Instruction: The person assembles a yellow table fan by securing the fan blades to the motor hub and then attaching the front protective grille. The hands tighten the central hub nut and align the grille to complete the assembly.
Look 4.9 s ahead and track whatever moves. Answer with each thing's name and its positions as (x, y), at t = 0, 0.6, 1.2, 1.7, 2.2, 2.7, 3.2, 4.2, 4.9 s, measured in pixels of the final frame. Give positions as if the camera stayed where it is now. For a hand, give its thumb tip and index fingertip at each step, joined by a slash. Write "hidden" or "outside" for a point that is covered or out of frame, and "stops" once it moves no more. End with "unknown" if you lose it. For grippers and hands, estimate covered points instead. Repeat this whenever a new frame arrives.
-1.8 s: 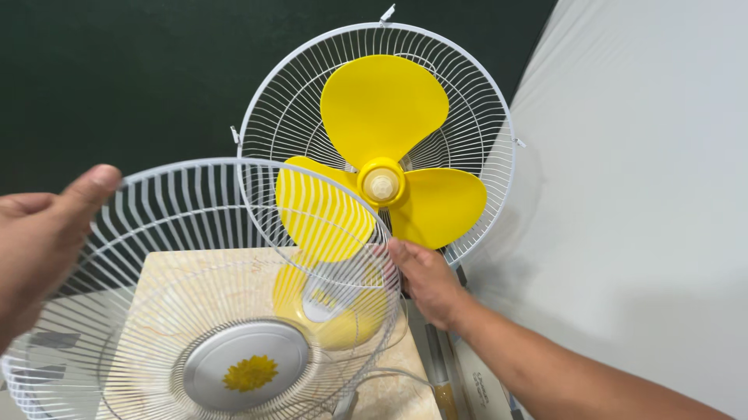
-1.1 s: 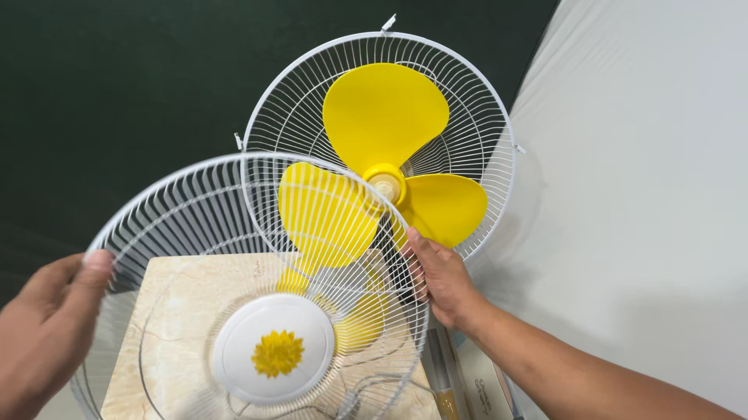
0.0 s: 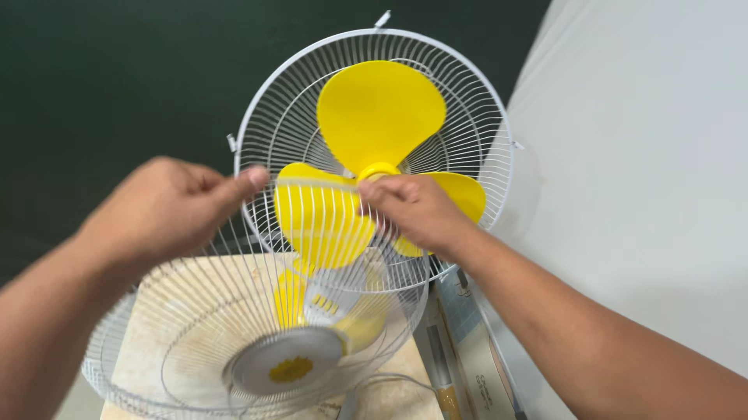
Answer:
white wire front grille with yellow flower emblem: (278, 348) (290, 282) (377, 238) (387, 214) (386, 192) (385, 191) (381, 188) (380, 187) (374, 187)
left hand: (255, 178)/(218, 219) (95, 116)/(119, 178) (256, 145)/(225, 140) (265, 117)/(232, 113) (268, 88)/(237, 83) (274, 89)/(250, 87) (274, 89)/(250, 82) (275, 95)/(253, 99) (275, 93)/(237, 87)
right hand: (365, 188)/(361, 213) (465, 204)/(441, 210) (531, 160)/(510, 170) (550, 129)/(529, 146) (556, 110)/(535, 131) (555, 111)/(531, 129) (548, 116)/(524, 133) (546, 113)/(519, 128) (498, 138)/(505, 116)

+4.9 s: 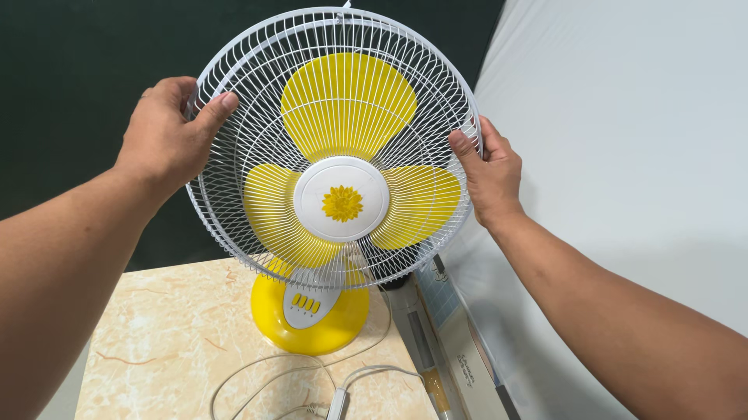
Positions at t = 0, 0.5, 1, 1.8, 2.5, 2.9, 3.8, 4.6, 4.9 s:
white wire front grille with yellow flower emblem: (340, 187) (338, 191) (345, 194) (353, 199) stops
left hand: (233, 98)/(194, 92) (230, 101)/(193, 91) (234, 108)/(191, 98) (256, 116)/(208, 96) (262, 114)/(218, 93) (262, 112)/(212, 83) (269, 115)/(218, 82) (263, 112)/(215, 85) (259, 112)/(214, 87)
right hand: (454, 134)/(460, 114) (449, 144)/(482, 119) (455, 141)/(486, 118) (453, 150)/(492, 128) (456, 151)/(489, 132) (455, 151)/(490, 133) (454, 152)/(500, 140) (455, 148)/(468, 136) (452, 148)/(466, 135)

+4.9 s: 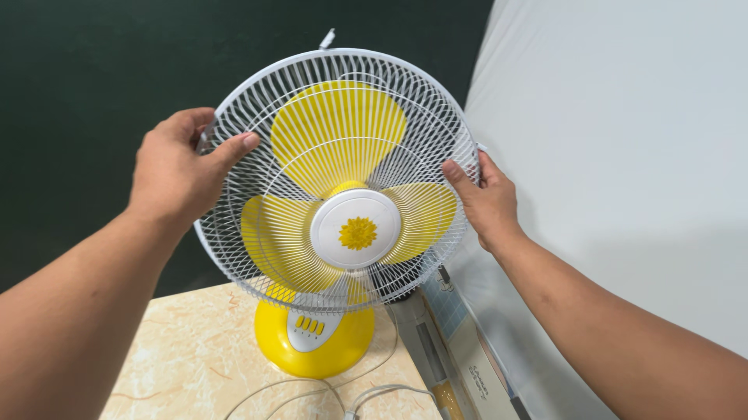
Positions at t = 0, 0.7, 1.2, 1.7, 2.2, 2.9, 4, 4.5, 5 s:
right hand: (445, 164)/(458, 149) (444, 161)/(457, 152) (446, 165)/(507, 131) (443, 163)/(489, 137) (446, 161)/(488, 136) (450, 160)/(489, 135) (456, 152)/(479, 130) stops

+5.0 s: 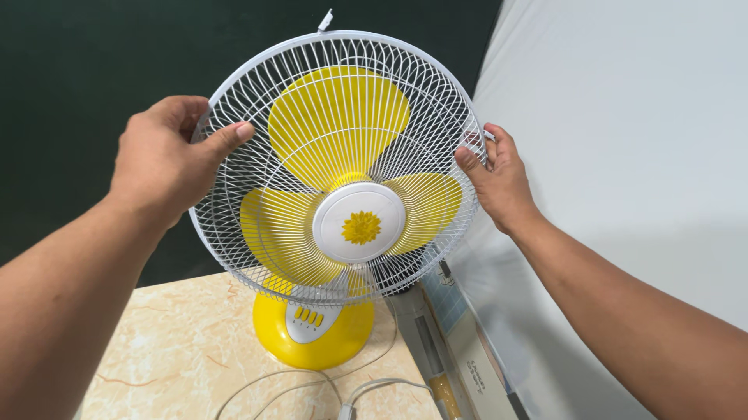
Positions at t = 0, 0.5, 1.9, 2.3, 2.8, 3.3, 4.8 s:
left hand: (248, 131)/(207, 108) (260, 122)/(202, 89) (251, 136)/(202, 132) (247, 133)/(191, 126) (253, 133)/(196, 124) (272, 108)/(224, 66) (299, 74)/(267, 38)
right hand: (460, 149)/(484, 125) (457, 144)/(494, 122) (449, 153)/(473, 115) (446, 101)/(463, 67) (402, 59)/(410, 23) (391, 66)/(401, 32) (396, 66)/(405, 33)

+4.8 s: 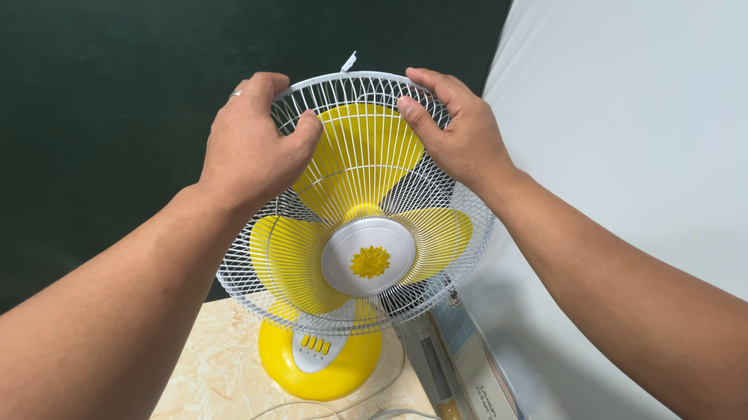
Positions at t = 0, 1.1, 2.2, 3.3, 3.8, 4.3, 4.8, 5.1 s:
left hand: (309, 114)/(279, 82) (330, 109)/(333, 66) (356, 142)/(308, 79) (351, 119)/(315, 74) (365, 124)/(346, 46) stops
right hand: (401, 105)/(410, 74) (403, 106)/(410, 75) (399, 75)/(389, 80) (410, 76)/(389, 73) (412, 75)/(394, 78) (402, 69)/(385, 71) (403, 68)/(385, 74) (395, 114)/(384, 75)

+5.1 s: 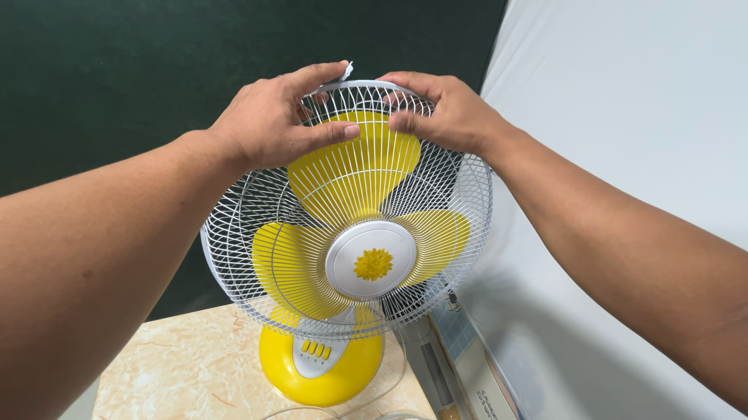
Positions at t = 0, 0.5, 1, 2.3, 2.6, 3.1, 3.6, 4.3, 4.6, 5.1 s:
left hand: (355, 136)/(339, 64) (354, 136)/(339, 63) (353, 135)/(339, 62) (352, 137)/(339, 58) (351, 135)/(338, 58) (352, 155)/(338, 57) (354, 153)/(339, 55) stops

